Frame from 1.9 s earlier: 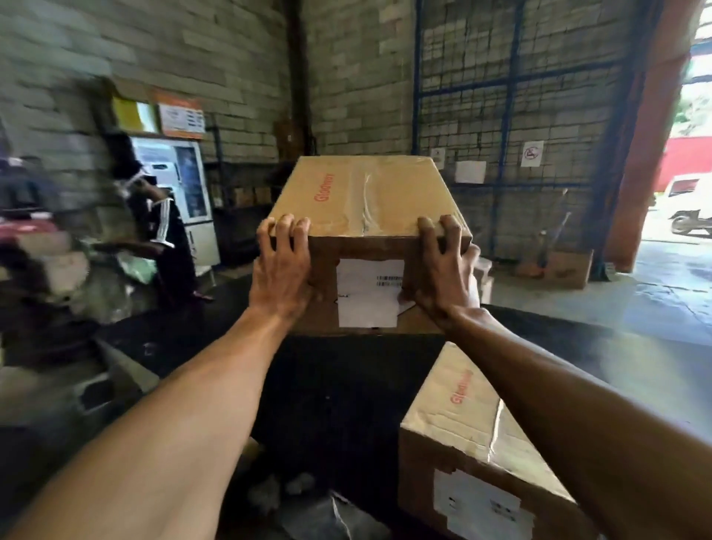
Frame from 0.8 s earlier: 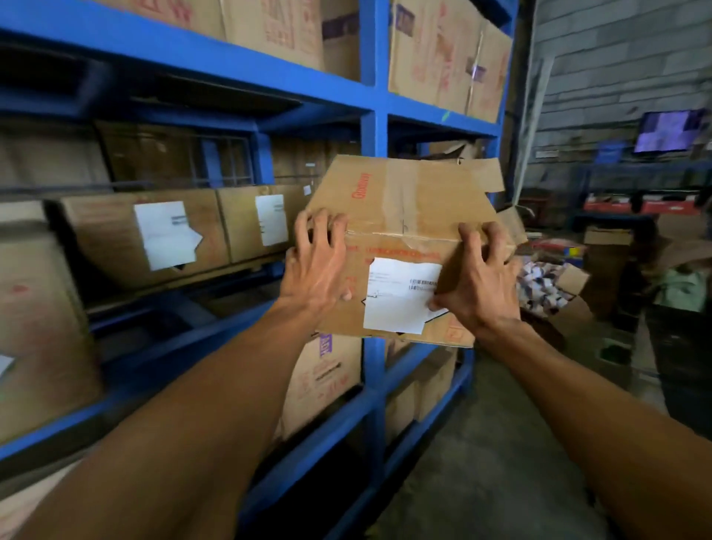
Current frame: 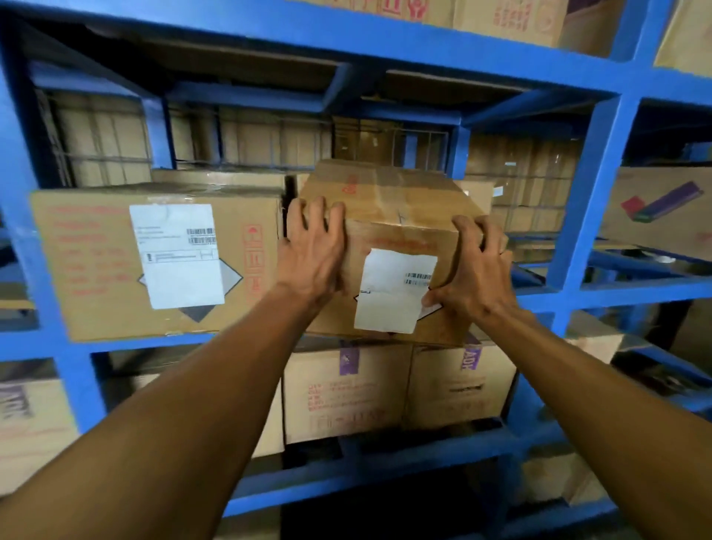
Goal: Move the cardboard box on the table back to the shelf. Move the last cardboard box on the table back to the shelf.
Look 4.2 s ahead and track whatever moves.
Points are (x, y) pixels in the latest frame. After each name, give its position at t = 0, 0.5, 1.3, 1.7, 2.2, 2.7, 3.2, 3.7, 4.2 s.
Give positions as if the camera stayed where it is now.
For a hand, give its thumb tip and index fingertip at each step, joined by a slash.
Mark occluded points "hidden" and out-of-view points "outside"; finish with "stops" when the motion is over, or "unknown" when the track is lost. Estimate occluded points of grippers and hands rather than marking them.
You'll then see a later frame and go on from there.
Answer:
cardboard box with rectangular white label: (384, 254) (399, 257) (376, 249) (382, 247) (362, 246) (362, 246) hidden hidden hidden
left hand: (340, 289)/(332, 210) (378, 240)/(341, 197) (356, 229)/(325, 190) (363, 229)/(332, 188) (450, 227)/(439, 180) outside unknown
right hand: (422, 299)/(454, 219) (412, 259)/(439, 200) (392, 236)/(421, 195) (399, 239)/(424, 195) (512, 240)/(549, 203) outside unknown

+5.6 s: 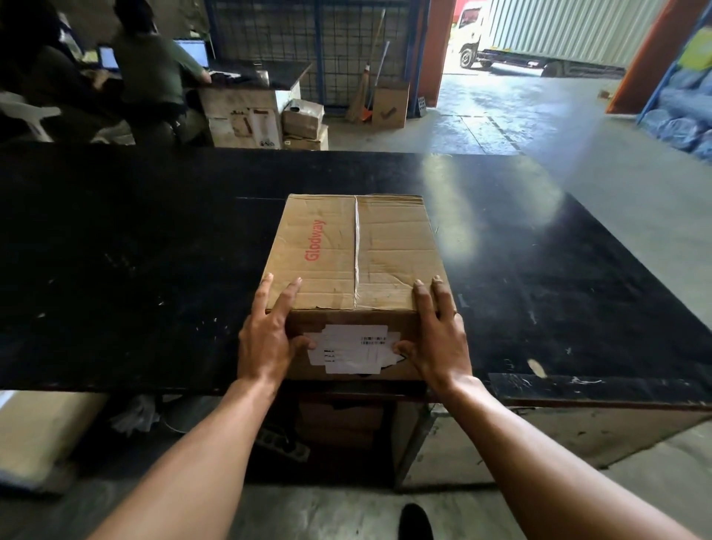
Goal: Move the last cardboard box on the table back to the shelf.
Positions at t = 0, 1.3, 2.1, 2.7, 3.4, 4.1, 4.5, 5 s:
cardboard box with overlapping white labels: (356, 287) outside hidden hidden hidden hidden hidden hidden
right hand: (400, 343)/(419, 281) outside unknown

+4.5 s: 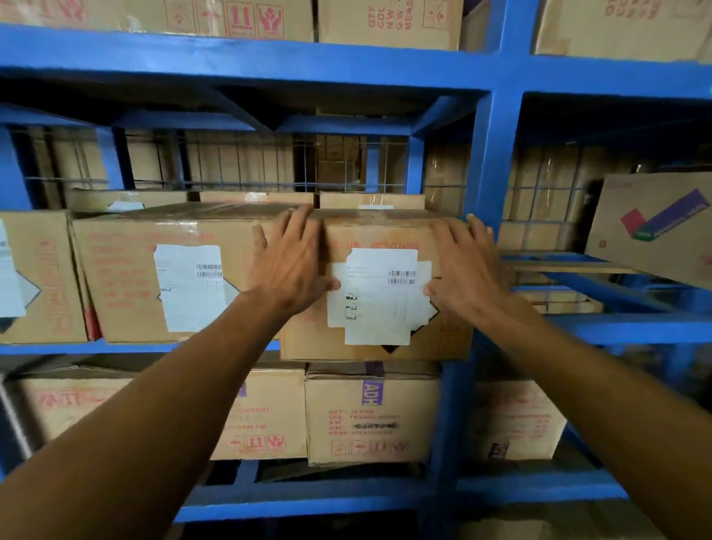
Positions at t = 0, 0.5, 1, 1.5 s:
cardboard box with overlapping white labels: (376, 286) (377, 280) (375, 269) (380, 270)
left hand: (342, 282)/(320, 215) (354, 263)/(316, 220) (356, 254)/(326, 214) (357, 260)/(330, 218)
right hand: (422, 286)/(434, 222) (397, 266)/(435, 223) (395, 252)/(428, 216) (396, 266)/(429, 216)

